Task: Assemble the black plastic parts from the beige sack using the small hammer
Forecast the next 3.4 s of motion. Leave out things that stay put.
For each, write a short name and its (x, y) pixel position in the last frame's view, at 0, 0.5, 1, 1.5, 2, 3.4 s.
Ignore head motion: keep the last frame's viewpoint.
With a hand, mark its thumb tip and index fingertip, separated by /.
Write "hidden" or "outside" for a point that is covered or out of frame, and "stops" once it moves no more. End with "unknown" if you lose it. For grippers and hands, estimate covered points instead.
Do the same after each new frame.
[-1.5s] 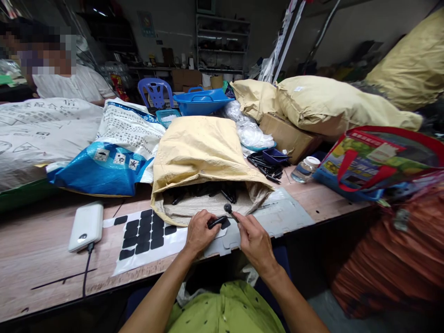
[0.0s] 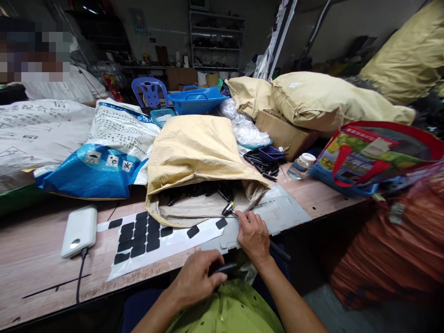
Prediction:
small hammer with black grip: (246, 223) (246, 223) (248, 224) (247, 223) (235, 227) (243, 222)
left hand: (221, 276)/(222, 270) (217, 281)/(218, 280) (177, 201)/(172, 201) (212, 218)/(211, 216) (213, 221)/(213, 218) (206, 212)/(209, 219)

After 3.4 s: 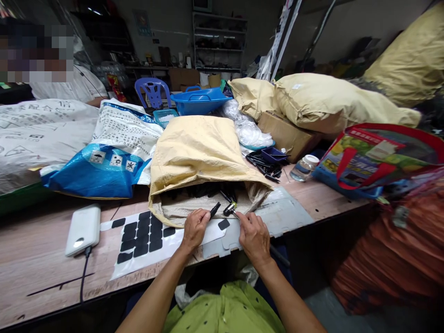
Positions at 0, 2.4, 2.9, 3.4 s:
small hammer with black grip: (246, 224) (270, 235) stops
clear jar with white lid: (305, 167) (280, 262) (279, 302) (269, 281)
left hand: (210, 212)/(212, 220) (279, 286)/(272, 233) (273, 282)/(272, 285) (250, 243)/(246, 256)
right hand: (244, 222)/(237, 213) (257, 286)/(255, 235) (238, 303)/(262, 259) (233, 274)/(257, 244)

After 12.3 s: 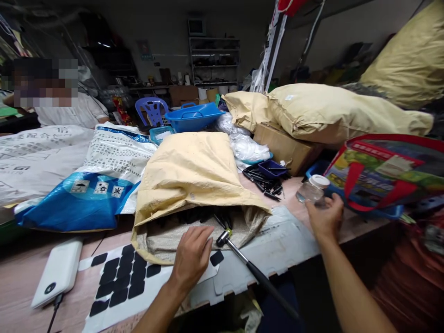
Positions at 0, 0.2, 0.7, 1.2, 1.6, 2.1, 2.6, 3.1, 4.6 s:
small hammer with black grip: (253, 268) (253, 268) (248, 272) (238, 294) (226, 294) (222, 295) (237, 261) (236, 260) (239, 254)
black plastic part: hidden hidden (206, 240) (206, 262) (202, 263) (201, 264) (195, 252) (200, 252) hidden
left hand: (210, 240)/(216, 229) (216, 223)/(223, 220) (209, 244)/(209, 242) (205, 267)/(208, 258) (204, 266)/(208, 258) (202, 268)/(200, 240) (186, 251)/(192, 240) (193, 256)/(196, 246) (198, 237)/(197, 233)

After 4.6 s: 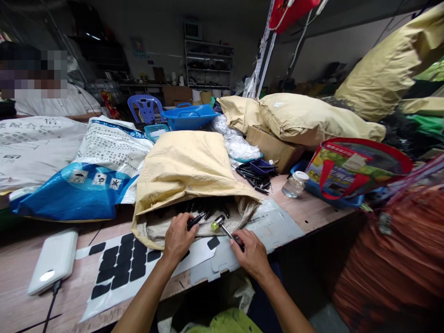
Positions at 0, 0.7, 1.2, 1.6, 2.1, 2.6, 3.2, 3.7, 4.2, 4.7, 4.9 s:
small hammer with black grip: (234, 238) (234, 248) (221, 254) (229, 244) (234, 237) (235, 237) (234, 240) (234, 243) stops
black plastic part: (195, 220) (207, 244) (204, 245) (205, 242) (203, 236) (204, 242) hidden hidden hidden hidden hidden
left hand: (196, 225)/(195, 222) (206, 249)/(206, 243) (206, 248)/(206, 243) (205, 244)/(205, 242) (197, 236)/(200, 247) (202, 243)/(203, 244) outside/(204, 313) outside outside (187, 214)/(182, 212) (184, 222)/(182, 219)
right hand: (234, 240)/(233, 238) (234, 250)/(227, 239) (229, 260)/(218, 242) (231, 246)/(225, 233) (234, 236)/(229, 227) (233, 238)/(229, 228) (232, 238)/(230, 228) stops

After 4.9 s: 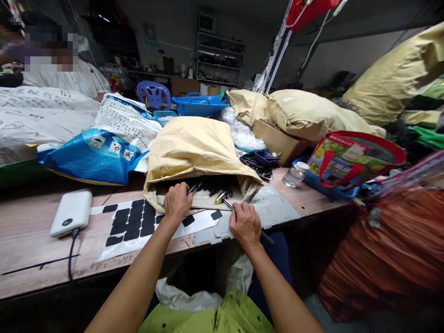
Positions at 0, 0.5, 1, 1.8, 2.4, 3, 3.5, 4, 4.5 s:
small hammer with black grip: (240, 215) (237, 212) (222, 231) (237, 216) (242, 223) stops
black plastic part: (191, 189) (210, 217) (207, 218) (208, 219) (207, 217) (204, 219) (210, 218) (207, 221) (212, 226)
left hand: (191, 194)/(189, 191) (207, 222)/(207, 217) (210, 222)/(209, 216) (202, 224)/(204, 207) (204, 219)/(202, 203) (205, 217)/(208, 212) (206, 219)/(208, 217) (212, 225)/(213, 219) (210, 225)/(215, 223)
right hand: (235, 212)/(233, 207) (238, 214)/(234, 207) (227, 231)/(219, 218) (238, 215)/(231, 207) (210, 220)/(206, 215) (209, 219)/(207, 211) (210, 222)/(208, 216) (214, 225)/(212, 224) (207, 228)/(212, 234)

